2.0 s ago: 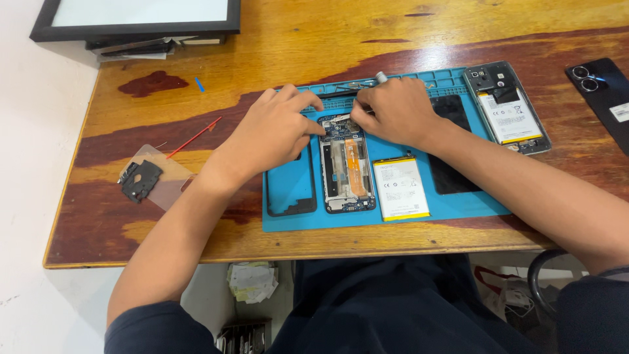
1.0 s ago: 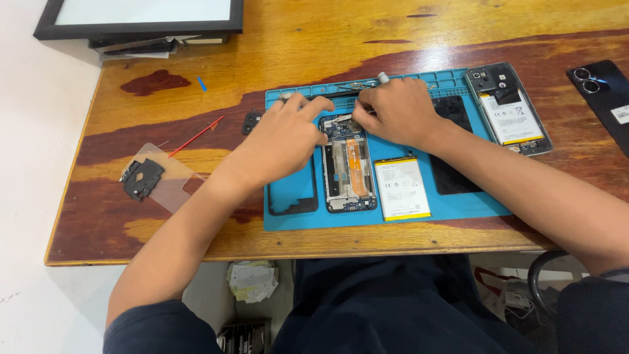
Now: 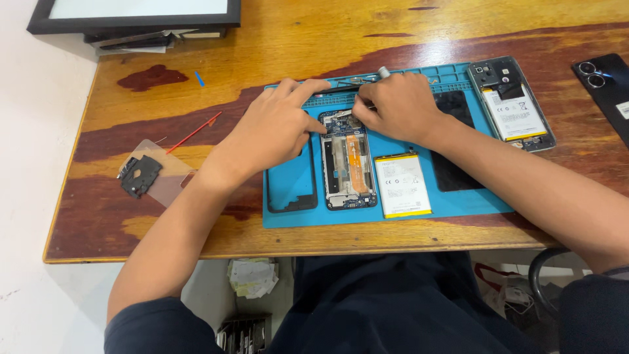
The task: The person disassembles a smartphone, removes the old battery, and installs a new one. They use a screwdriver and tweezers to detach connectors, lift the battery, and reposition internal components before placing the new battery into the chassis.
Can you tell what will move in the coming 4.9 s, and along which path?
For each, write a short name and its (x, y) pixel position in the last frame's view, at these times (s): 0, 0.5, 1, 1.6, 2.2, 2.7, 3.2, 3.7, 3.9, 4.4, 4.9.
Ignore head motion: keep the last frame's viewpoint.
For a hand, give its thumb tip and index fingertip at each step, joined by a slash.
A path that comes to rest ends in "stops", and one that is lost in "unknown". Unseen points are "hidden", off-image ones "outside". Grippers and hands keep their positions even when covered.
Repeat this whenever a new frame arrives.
black plastic phone frame: (292, 175) (292, 175) (292, 175) (292, 175) (292, 175) (292, 161) (298, 148) (254, 118) (286, 122) (290, 154) (292, 167)
left hand: (301, 137)/(322, 133) (311, 138)/(323, 135) (306, 128)/(323, 124) (300, 129)/(324, 123) (292, 179)/(295, 104) (297, 231)/(323, 115) (294, 201)/(338, 88) (221, 98)/(317, 55) (267, 178)/(319, 67) (295, 205)/(307, 104) (328, 211)/(327, 97)

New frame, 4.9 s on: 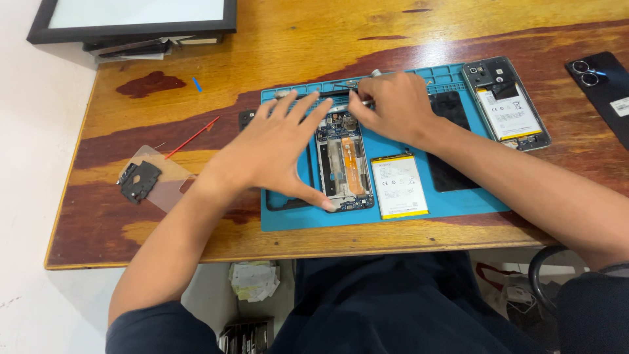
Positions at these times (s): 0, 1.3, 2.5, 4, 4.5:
loose white battery with yellow edges: (399, 187) (399, 187) (402, 186) (405, 155) (399, 161)
metal tweezers: (347, 84) (330, 88) (374, 144) (383, 109) (375, 120)
left hand: (327, 213)/(324, 100) (314, 85)/(309, 83) (337, 164)/(343, 106) (338, 167)/(343, 143) (341, 167)/(342, 141)
right hand: (333, 84)/(350, 93) (358, 47)/(387, 50) (422, 219)/(392, 147) (410, 157)/(401, 111) (396, 169)/(378, 119)

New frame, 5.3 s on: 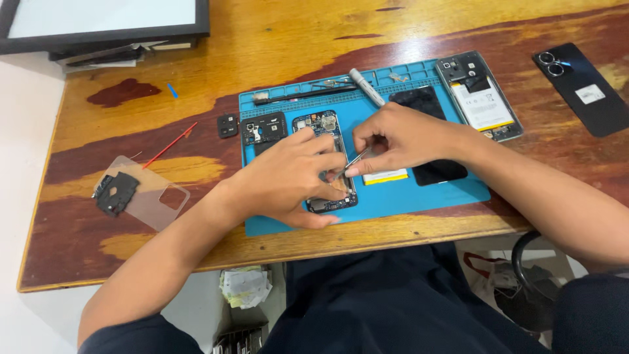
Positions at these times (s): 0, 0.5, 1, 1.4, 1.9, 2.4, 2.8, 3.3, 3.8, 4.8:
metal tweezers: (358, 158) (358, 159) (358, 159) (360, 157) (360, 157) (360, 157) (359, 157) (353, 142) (354, 152) (353, 154)
left hand: (331, 227)/(337, 200) (343, 252)/(336, 201) (342, 230)/(338, 195) (339, 239)/(329, 193) (350, 235)/(329, 199) (343, 231)/(328, 196) (339, 227)/(339, 200) (319, 177)/(315, 158) (321, 155)/(316, 139) (326, 181)/(321, 140)
right hand: (355, 176)/(371, 164) (367, 196)/(383, 160) (362, 191)/(383, 161) (363, 191)/(388, 161) (363, 190)/(381, 163) (365, 190)/(384, 163) (363, 190)/(384, 161) (357, 182)/(371, 157) (351, 171)/(377, 160) (353, 170)/(378, 161)

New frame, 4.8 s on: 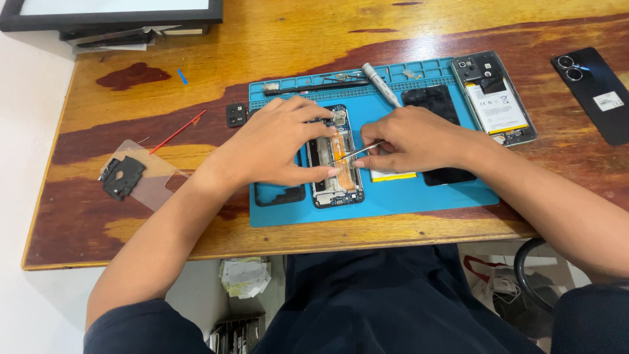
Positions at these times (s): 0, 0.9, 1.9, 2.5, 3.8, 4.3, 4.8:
black plastic phone frame: (278, 181) (278, 181) (278, 181) (278, 181) (278, 181) (278, 181) (279, 160)
left hand: (332, 176)/(329, 135) (329, 179)/(326, 133) (336, 179)/(330, 133) (332, 177)/(325, 132) (330, 178)/(326, 131) (291, 200)/(287, 85) (285, 214)/(295, 103)

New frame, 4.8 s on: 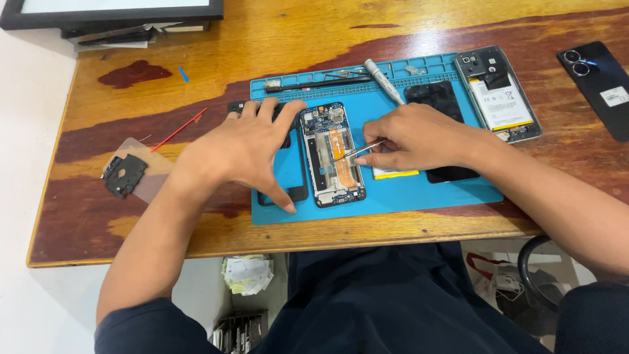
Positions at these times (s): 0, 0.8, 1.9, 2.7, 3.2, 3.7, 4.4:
open phone chassis with circuit board: (332, 154) (332, 154) (332, 154) (334, 148) (319, 139) (316, 127) (320, 132)
black plastic phone frame: (281, 157) (286, 138) (275, 147) stops
black phone display panel: (441, 132) (441, 132) (441, 132) (453, 131) (428, 105) (396, 130) (375, 154)
metal tweezers: (365, 148) (394, 125) (430, 55) (431, 57) outside (438, 38) (404, 78)
left hand: (287, 212)/(296, 100) (292, 186)/(293, 90) (353, 192)/(317, 98) (353, 130)/(317, 81) (328, 128)/(300, 89) (316, 120)/(325, 59) (315, 136)/(312, 62)
right hand: (362, 163)/(387, 154) (399, 186)/(401, 104) (405, 112)/(452, 62) (412, 128)/(455, 63) (429, 94)/(464, 34) (394, 136)/(417, 75) (367, 170)/(394, 108)

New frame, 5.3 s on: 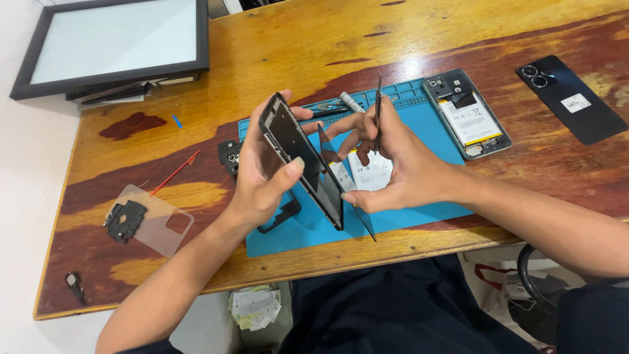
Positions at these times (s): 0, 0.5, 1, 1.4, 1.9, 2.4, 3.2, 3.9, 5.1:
open phone chassis with circuit board: (303, 160) (314, 167) (328, 173) (330, 174) (330, 171) (354, 144) (356, 140) (345, 139) (329, 138)
black phone display panel: (344, 183) (342, 181) (337, 171) (336, 174) (336, 171) hidden hidden hidden hidden
metal tweezers: (378, 112) (382, 111) (391, 109) (389, 111) (383, 121) (409, 104) (401, 98) (381, 95) (391, 91)
small black and silver part: (76, 286) (76, 286) (76, 286) (76, 286) (76, 286) (76, 286) (70, 285) (289, 153) hidden
left hand: (298, 166)/(286, 95) (318, 173)/(298, 99) (338, 190)/(319, 111) (337, 205)/(319, 110) (340, 187)/(315, 120) (345, 149)/(330, 111) (91, 271)/(79, 280) (301, 133)/(295, 129) (320, 139)/(335, 132)
right hand: (348, 198)/(369, 140) (347, 195)/(370, 139) (346, 188)/(372, 135) (346, 190)/(371, 138) (345, 185)/(368, 148) (367, 148)/(393, 131) (364, 145)/(390, 123) (351, 140)/(375, 122) (360, 124)/(387, 121)

